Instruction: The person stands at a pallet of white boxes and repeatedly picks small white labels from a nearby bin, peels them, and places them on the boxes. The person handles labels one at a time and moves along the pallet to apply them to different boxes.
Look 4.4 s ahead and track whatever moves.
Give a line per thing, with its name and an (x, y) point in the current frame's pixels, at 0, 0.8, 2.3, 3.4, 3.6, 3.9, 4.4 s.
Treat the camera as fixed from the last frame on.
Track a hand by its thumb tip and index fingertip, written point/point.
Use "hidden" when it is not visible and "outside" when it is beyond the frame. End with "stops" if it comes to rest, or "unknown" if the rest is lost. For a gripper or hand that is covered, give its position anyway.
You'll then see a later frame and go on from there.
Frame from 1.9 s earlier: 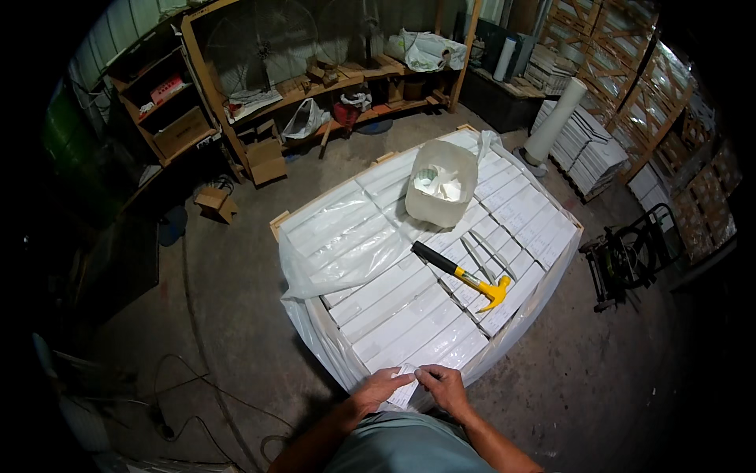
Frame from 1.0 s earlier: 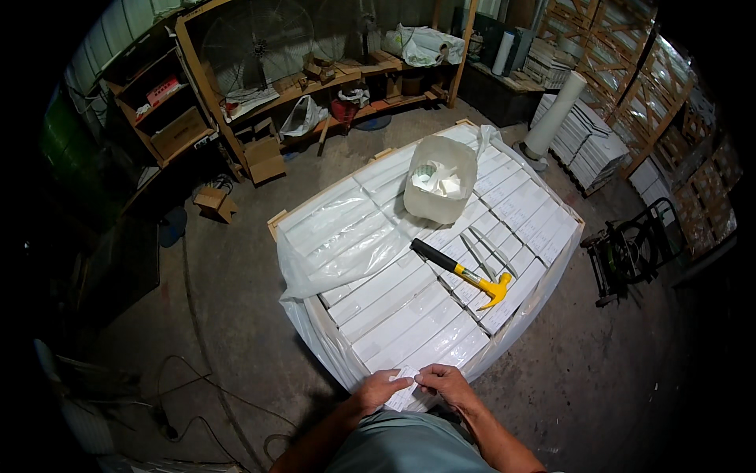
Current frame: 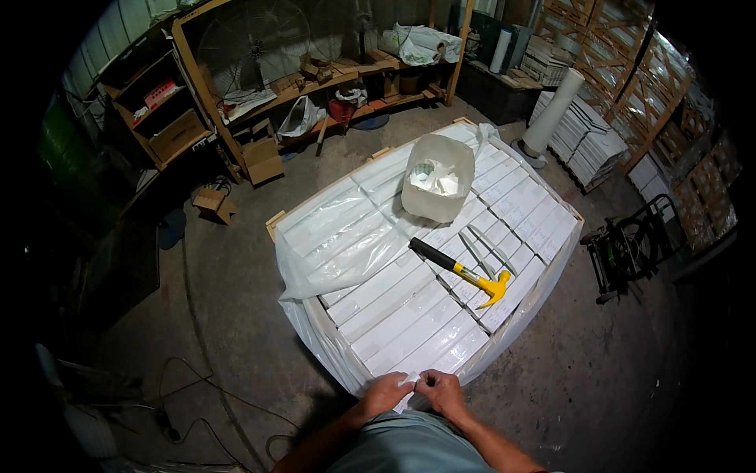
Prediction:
white printed label: (410, 383) (409, 379) (452, 374) (418, 386) stops
left hand: (413, 384)/(406, 379) (410, 384)/(407, 382) (419, 184)/(411, 182) (407, 389)/(401, 391) (405, 390)/(400, 392) (404, 392)/(400, 393) (403, 395)/(394, 394)
right hand: (419, 381)/(421, 378) (419, 377)/(419, 378) (461, 377)/(458, 373) (437, 380)/(439, 381) (436, 381)/(439, 382) (434, 383)/(439, 382) (437, 382)/(445, 378)

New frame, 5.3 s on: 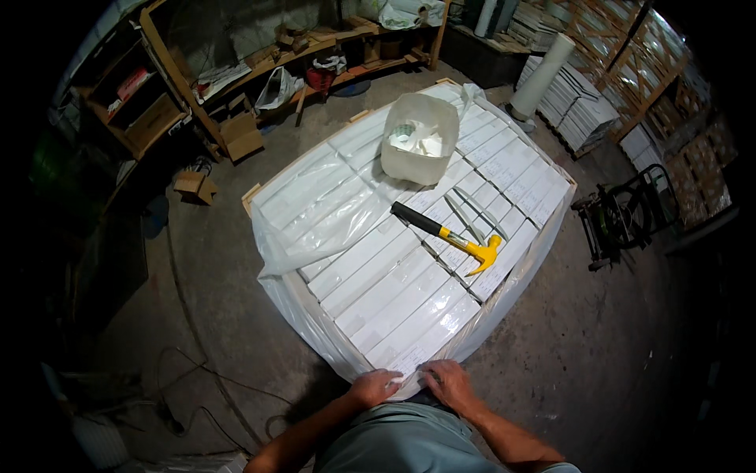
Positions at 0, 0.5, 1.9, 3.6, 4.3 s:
left hand: (396, 383)/(402, 373) (390, 344)/(416, 361) (390, 349)/(404, 359) (399, 356)/(401, 359) (405, 360)/(401, 359)
right hand: (427, 377)/(427, 369) (399, 371)/(404, 371) (432, 339)/(428, 341) (412, 355)/(410, 356) (410, 358)/(414, 357)

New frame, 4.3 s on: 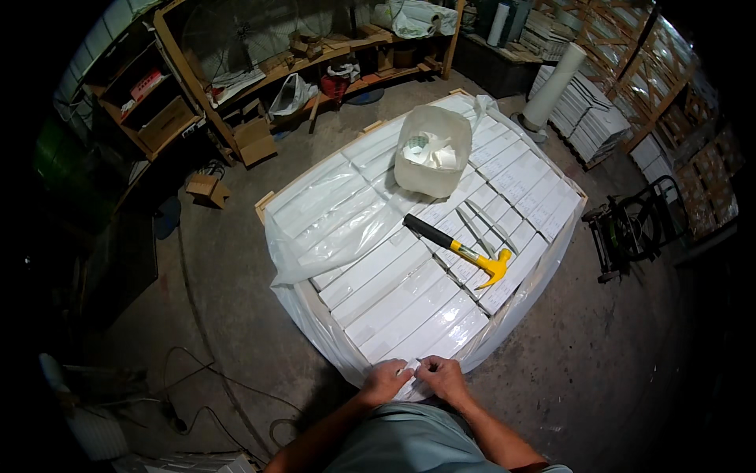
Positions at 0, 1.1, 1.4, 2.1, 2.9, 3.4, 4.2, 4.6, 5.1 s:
stack of white labels: (403, 390) (396, 377) (399, 385) hidden hidden hidden hidden hidden (376, 391)
white printed label: (412, 370) (418, 366) (422, 376) (421, 355) (404, 355) (400, 361) (402, 358) (402, 358) hidden
white label backing paper: hidden hidden hidden (367, 362) (412, 398) (405, 397) (403, 396) (401, 383) (444, 250)
left hand: (412, 370)/(408, 369) (404, 359)/(411, 364) (412, 365)/(413, 362) (350, 367)/(352, 365) (396, 398)/(399, 389) (390, 396)/(390, 387) (390, 396)/(392, 389) (394, 370)/(391, 367) (385, 375)/(393, 372)
right hand: (418, 369)/(421, 368) (426, 357)/(425, 359) (418, 362)/(417, 363) (432, 349)/(439, 347) (417, 355)/(423, 353) (416, 354)/(421, 354) (427, 347)/(438, 341) (409, 370)/(409, 363) (451, 255)/(450, 245)

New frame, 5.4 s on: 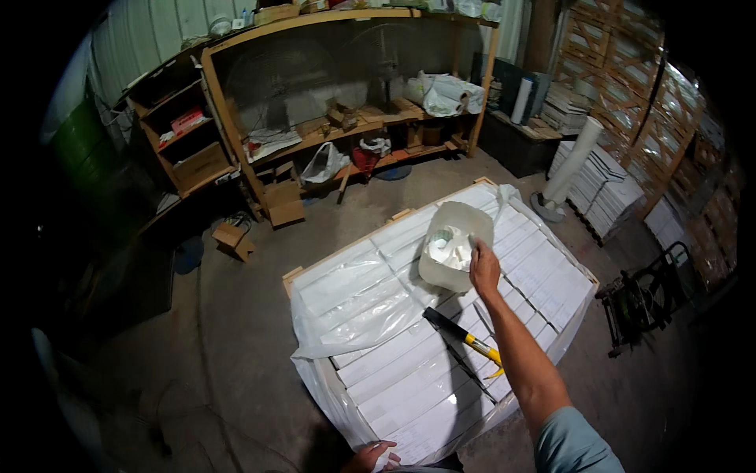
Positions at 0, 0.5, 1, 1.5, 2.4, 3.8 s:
stack of white labels: (384, 460) (371, 456) (366, 450) (364, 460) (377, 448) (374, 445)
left hand: (384, 446)/(396, 447) (365, 435)/(385, 440) (364, 425)/(385, 442) (367, 437)/(385, 453) (390, 435)/(393, 437) (384, 438)/(384, 437)
right hand: (474, 253)/(476, 243) (418, 337)/(418, 336) (379, 441)/(384, 444) (387, 449)/(389, 442) (402, 440)/(399, 439) (389, 439)/(394, 437)

